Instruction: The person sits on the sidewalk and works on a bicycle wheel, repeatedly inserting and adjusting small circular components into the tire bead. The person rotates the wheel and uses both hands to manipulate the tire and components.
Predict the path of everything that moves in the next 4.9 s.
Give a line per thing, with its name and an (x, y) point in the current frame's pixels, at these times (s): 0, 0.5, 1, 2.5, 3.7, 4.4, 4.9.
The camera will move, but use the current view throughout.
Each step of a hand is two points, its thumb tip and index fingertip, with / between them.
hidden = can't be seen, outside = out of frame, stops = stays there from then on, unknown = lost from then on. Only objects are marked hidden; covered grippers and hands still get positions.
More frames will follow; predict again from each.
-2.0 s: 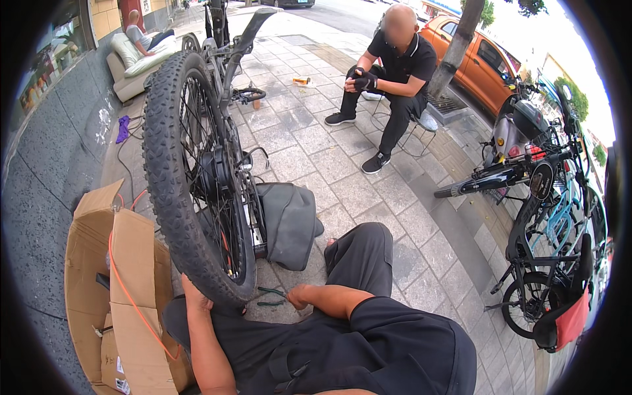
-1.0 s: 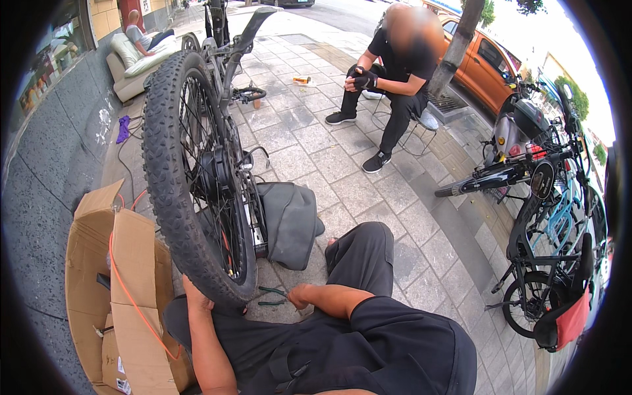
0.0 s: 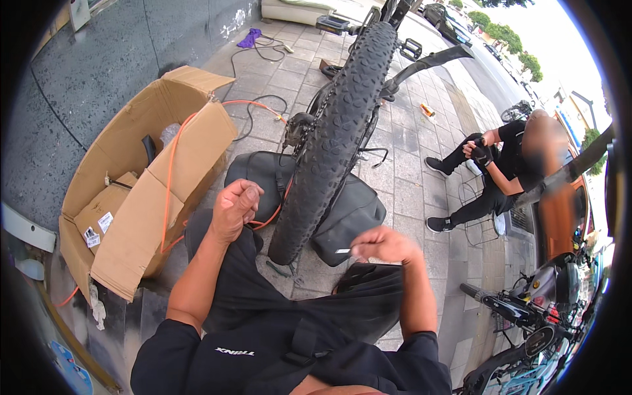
bicycle wheel with fat knobby tire: (331, 143) (347, 142) (333, 139) (330, 146) (335, 141) (325, 147) (332, 141)
small round metal spoke wrench: hidden (281, 211) (257, 246) (240, 259) (240, 241) (238, 257) (244, 246)
left hand: (254, 190)/(260, 193) (307, 227)/(301, 186) (282, 261)/(278, 236) (262, 264)/(259, 248) (265, 254)/(260, 230) (252, 261)/(255, 248) (269, 257)/(262, 236)
right hand: (356, 252)/(354, 253) (419, 98)/(418, 101) (399, 85)/(402, 85) (402, 87)/(406, 89) (401, 86)/(404, 85) stops

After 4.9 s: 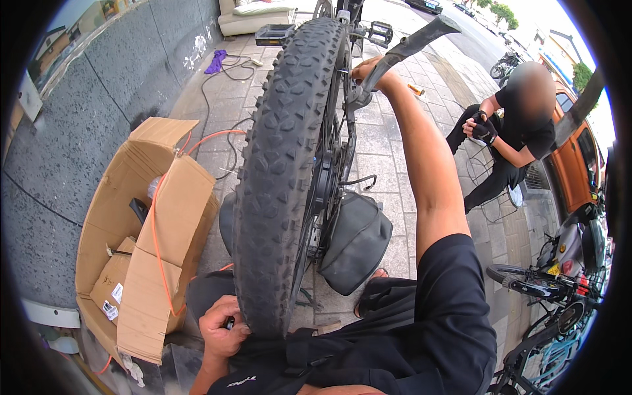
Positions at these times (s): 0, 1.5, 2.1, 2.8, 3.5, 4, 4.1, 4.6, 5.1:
small round metal spoke wrench: (229, 323) hidden (225, 329) (234, 327) (220, 323) (235, 332) (231, 329) (215, 317) (232, 329)
left hand: (255, 328)/(243, 306) (261, 328)/(259, 318) (253, 340)/(241, 312) (270, 336)/(253, 315) (241, 318)/(232, 300) (268, 333)/(255, 320) (264, 332)/(257, 319) (242, 325)/(223, 291) (263, 333)/(252, 318)

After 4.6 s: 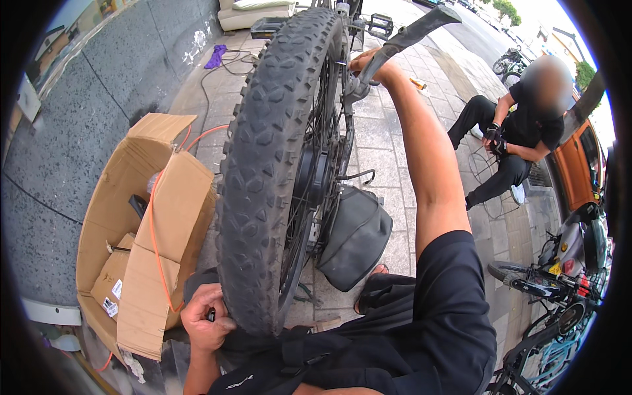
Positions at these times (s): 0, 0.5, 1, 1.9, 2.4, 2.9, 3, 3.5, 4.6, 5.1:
small round metal spoke wrench: (210, 315) (228, 326) hidden hidden (221, 327) (223, 325) (223, 325) (225, 323) (232, 327) hidden
left hand: (237, 323)/(219, 288) (259, 331)/(248, 315) (258, 320)/(257, 312) (258, 325)/(255, 318) (251, 337)/(236, 313) (258, 330)/(258, 319) (257, 326)/(257, 317) (255, 332)/(243, 309) (259, 328)/(253, 317) (261, 326)/(257, 316)

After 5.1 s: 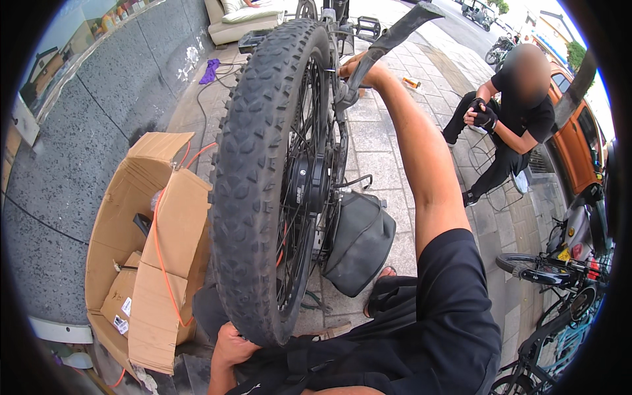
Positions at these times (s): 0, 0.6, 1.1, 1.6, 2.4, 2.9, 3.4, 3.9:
left hand: (270, 336)/(265, 326) (228, 288)/(230, 278) (194, 193)/(212, 183) (205, 252)/(211, 229) (263, 64)/(271, 61) (287, 68)/(295, 66) (284, 78)/(293, 74) (250, 136)/(262, 127)

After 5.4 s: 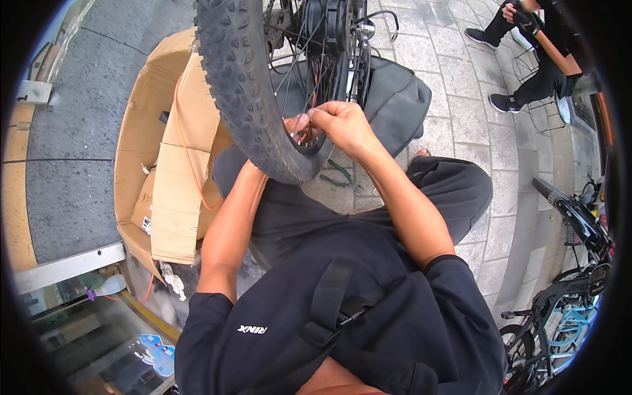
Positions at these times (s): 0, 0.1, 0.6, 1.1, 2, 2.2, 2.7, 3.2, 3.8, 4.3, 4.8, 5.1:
bicycle wheel with fat knobby tire: (278, 54) (277, 52) (269, 60) (268, 48) (265, 55) (262, 56) (253, 61) (245, 58) (256, 67) (255, 63) (260, 57) (254, 62)
small round metal spoke wrench: hidden hidden hidden hidden hidden hidden hidden hidden hidden (297, 139) (302, 135) (323, 126)
left hand: (309, 114)/(313, 131) (310, 114)/(312, 133) (304, 116)/(314, 131) (299, 118)/(311, 129) (301, 116)/(312, 126) (300, 117)/(312, 126) (297, 115)/(310, 125) (301, 117)/(313, 128) (299, 118)/(311, 126) (295, 116)/(305, 118) (295, 118)/(308, 116) (298, 117)/(311, 126)
right hand: (310, 112)/(307, 117) (310, 114)/(307, 119) (314, 114)/(311, 117) (312, 105)/(308, 104) (306, 101)/(307, 108) (317, 103)/(312, 109) (329, 136)/(325, 138) (318, 112)/(317, 114) (328, 117)/(328, 118) (314, 134)/(311, 137) (309, 131)/(309, 139) (332, 125)/(325, 131)

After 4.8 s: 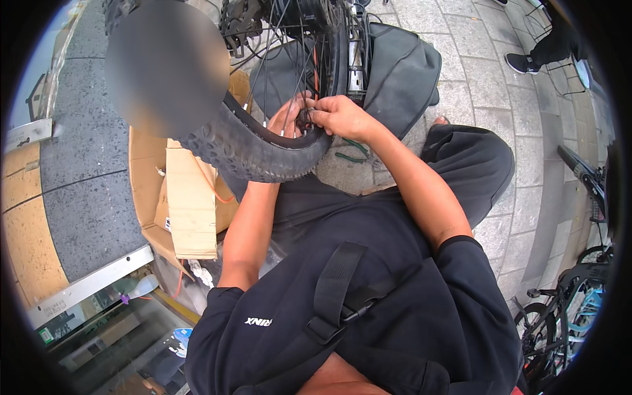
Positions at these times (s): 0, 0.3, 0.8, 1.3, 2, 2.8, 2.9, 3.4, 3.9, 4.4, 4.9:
bicycle wheel with fat knobby tire: (242, 47) (236, 54) (230, 57) (227, 56) (232, 58) (241, 66) (245, 65) (261, 64) (256, 63) (241, 68) (232, 74)
small round metal spoke wrench: (304, 118) (325, 105) (322, 111) (322, 110) (321, 109) (322, 106) (322, 105) (321, 106) (320, 110) (319, 113) (317, 117)
left hand: (290, 104)/(307, 97) (293, 103)/(310, 108) (288, 105)/(307, 104) (288, 105)/(308, 104) (289, 105)/(308, 103) (293, 101)/(312, 101) (295, 101)/(311, 101) (303, 100)/(316, 100) (301, 100)/(314, 101) (292, 102)/(307, 104) (290, 102)/(307, 105)
right hand: (311, 113)/(313, 121) (334, 103)/(329, 111) (331, 110)/(324, 115) (328, 112)/(322, 107) (325, 111)/(317, 98) (314, 108)/(333, 115) (315, 107)/(336, 114) (320, 109)/(323, 110) (328, 105)/(316, 110) (326, 109)/(314, 112) (324, 114)/(313, 116)

